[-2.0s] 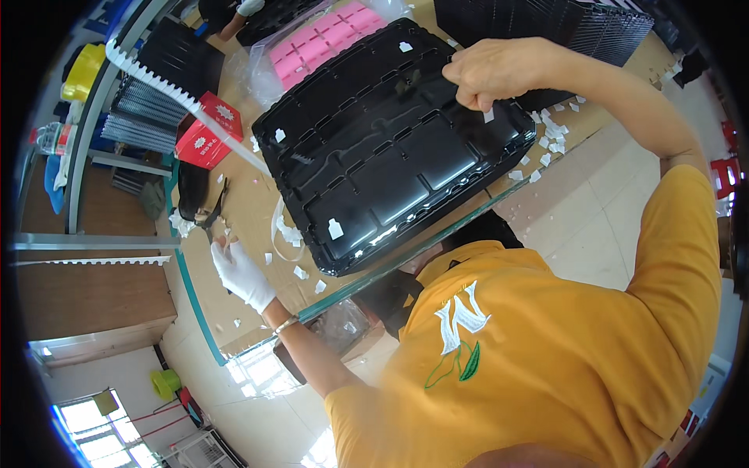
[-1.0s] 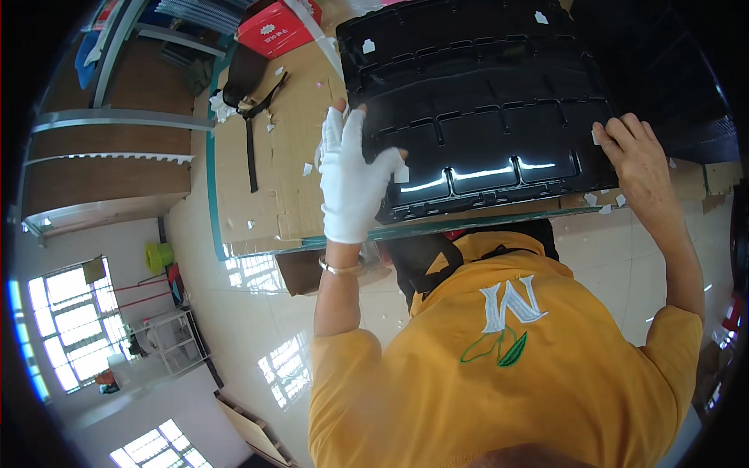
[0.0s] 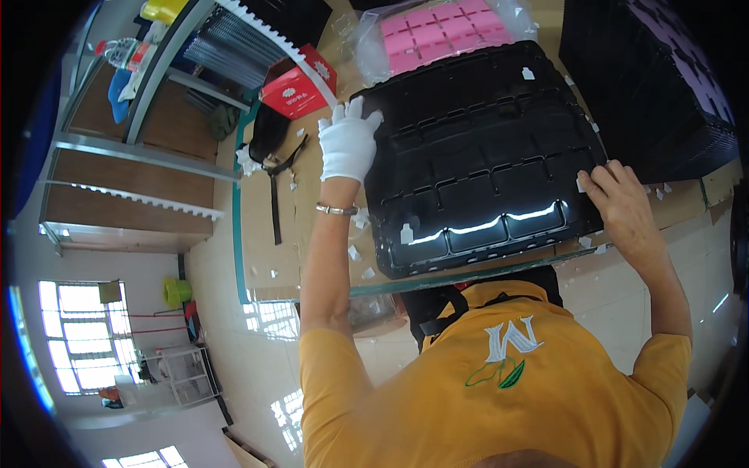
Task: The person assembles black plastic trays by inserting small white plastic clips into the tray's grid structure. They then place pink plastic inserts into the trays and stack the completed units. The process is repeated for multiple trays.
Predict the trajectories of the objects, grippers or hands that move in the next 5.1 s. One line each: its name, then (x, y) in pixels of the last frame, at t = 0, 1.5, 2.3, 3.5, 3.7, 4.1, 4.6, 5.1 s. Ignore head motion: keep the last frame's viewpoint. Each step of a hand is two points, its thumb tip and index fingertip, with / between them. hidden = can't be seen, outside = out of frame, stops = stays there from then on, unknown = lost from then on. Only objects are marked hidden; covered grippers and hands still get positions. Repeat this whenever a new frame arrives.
left hand: (364, 129)/(376, 115) (406, 233)/(406, 222) (401, 232)/(403, 225) (400, 234)/(400, 229) (399, 234)/(399, 230) (398, 232)/(398, 226) stops
right hand: (600, 198)/(587, 171) (616, 193)/(617, 175) (612, 198)/(616, 184) (600, 201)/(604, 183) stops

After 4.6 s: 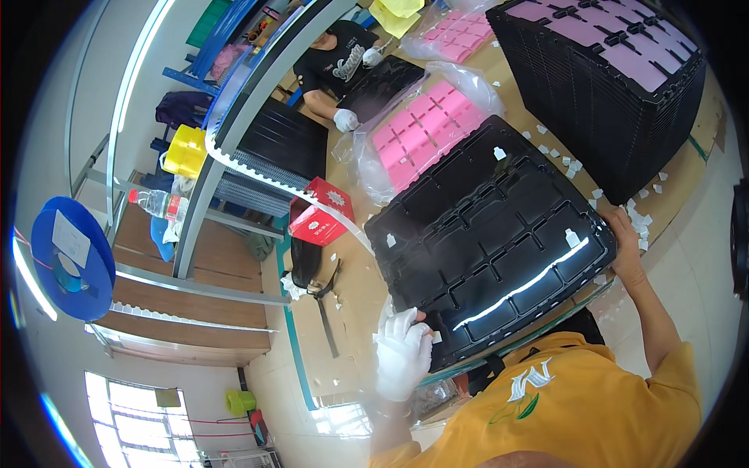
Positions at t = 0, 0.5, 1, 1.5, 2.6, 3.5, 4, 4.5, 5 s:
left hand: (428, 334)/(425, 329) (428, 332)/(425, 327) (432, 332)/(430, 326) (424, 334)/(423, 323) (430, 328)/(429, 323) (434, 330)/(430, 325) (425, 338)/(424, 334) (368, 267)/(366, 255) (392, 231)/(390, 231)
right hand: (606, 228)/(602, 212) (606, 228)/(601, 212) (605, 230)/(601, 212) (610, 230)/(602, 213) (615, 218)/(611, 203) (614, 223)/(613, 203) (615, 222)/(615, 200) (612, 221)/(610, 203) (608, 228)/(607, 213)

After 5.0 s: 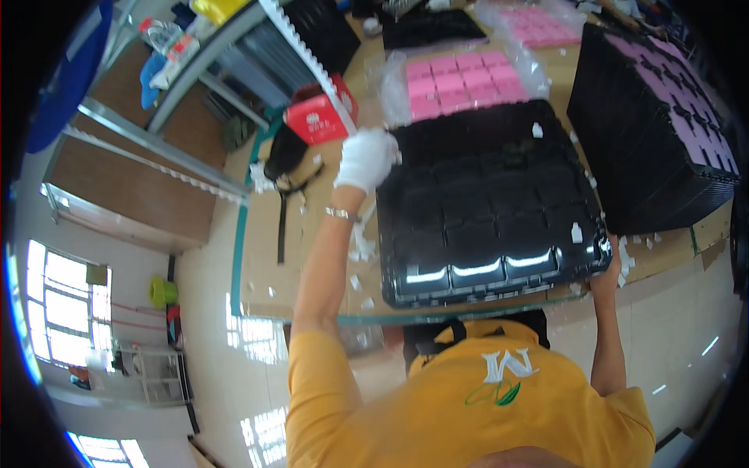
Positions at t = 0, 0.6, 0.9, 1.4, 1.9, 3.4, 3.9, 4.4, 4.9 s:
white adhesive tab: (398, 157) (398, 157) (398, 157) (398, 157) (398, 157) (398, 157) (394, 158) (393, 158) (321, 162)
left hand: (393, 156)/(390, 155) (393, 157)/(391, 154) (390, 157)/(386, 155) (382, 158)/(381, 155) (380, 158)/(376, 156) (377, 154)/(379, 145) (388, 154)/(388, 150) (388, 157)/(385, 151) (326, 170)/(320, 165)

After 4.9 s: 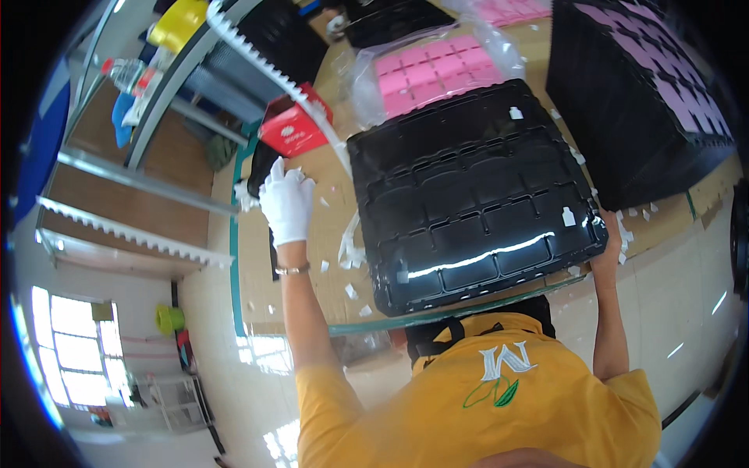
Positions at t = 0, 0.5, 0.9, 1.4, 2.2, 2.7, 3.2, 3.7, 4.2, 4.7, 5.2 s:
left hand: (308, 180)/(302, 176) (499, 107)/(496, 104) (507, 112)/(500, 107) (508, 116)/(504, 114) (505, 111)/(504, 99) (507, 111)/(505, 104) (507, 112)/(505, 106) (508, 114)/(504, 107) (503, 109)/(502, 106) (502, 108)/(500, 106) (490, 105)/(488, 99)

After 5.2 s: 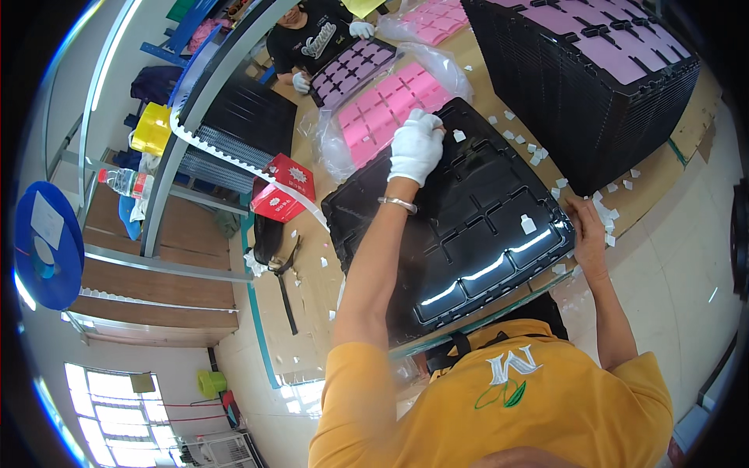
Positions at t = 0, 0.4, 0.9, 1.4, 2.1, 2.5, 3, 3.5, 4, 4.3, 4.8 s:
left hand: (440, 132)/(437, 126) (458, 135)/(455, 127) (462, 129)/(460, 127) (454, 131)/(451, 128) (401, 150)/(393, 133) (315, 260)/(303, 248) (330, 241)/(322, 229) (375, 189)/(365, 173) (312, 263)/(306, 255) (319, 262)/(314, 255) (323, 265)/(321, 258)
right hand: (578, 217)/(570, 200) (578, 217)/(570, 199) (579, 218)/(572, 201) (571, 221)/(566, 205) (569, 214)/(564, 200) (576, 180)/(571, 166) (610, 156)/(602, 139) (477, 119)/(460, 118) (459, 120)/(459, 119) (469, 119)/(468, 120) (485, 116)/(482, 116)

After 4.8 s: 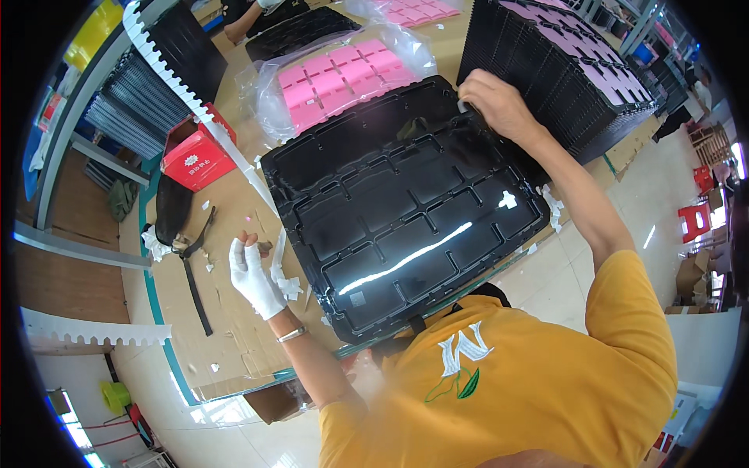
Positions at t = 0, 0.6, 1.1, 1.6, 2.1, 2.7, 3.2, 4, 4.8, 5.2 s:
white adhesive tab: (508, 200) (510, 201) (509, 200) (509, 202) (509, 202) (540, 161) hidden hidden hidden hidden
pink slotted insert sheet: (344, 82) (344, 82) (344, 82) (344, 82) (344, 82) (344, 82) (344, 82) (350, 87) (345, 74) (342, 55)
left hand: (249, 241)/(244, 232) (255, 239)/(248, 229) (259, 239)/(253, 230) (262, 240)/(256, 230) (264, 241)/(259, 231) (261, 238)/(255, 229) (285, 107)/(292, 103) (292, 118)/(290, 123) (312, 93)/(289, 74) (293, 94)/(295, 84)
right hand: (471, 97)/(469, 96) (515, 197)/(512, 192) (519, 200)/(516, 195) (516, 200)/(516, 195) (514, 192)/(517, 192) (558, 171)/(548, 159) (414, 56)/(406, 55) (412, 78)/(419, 78) (385, 22)/(382, 25) (388, 16)/(385, 16)

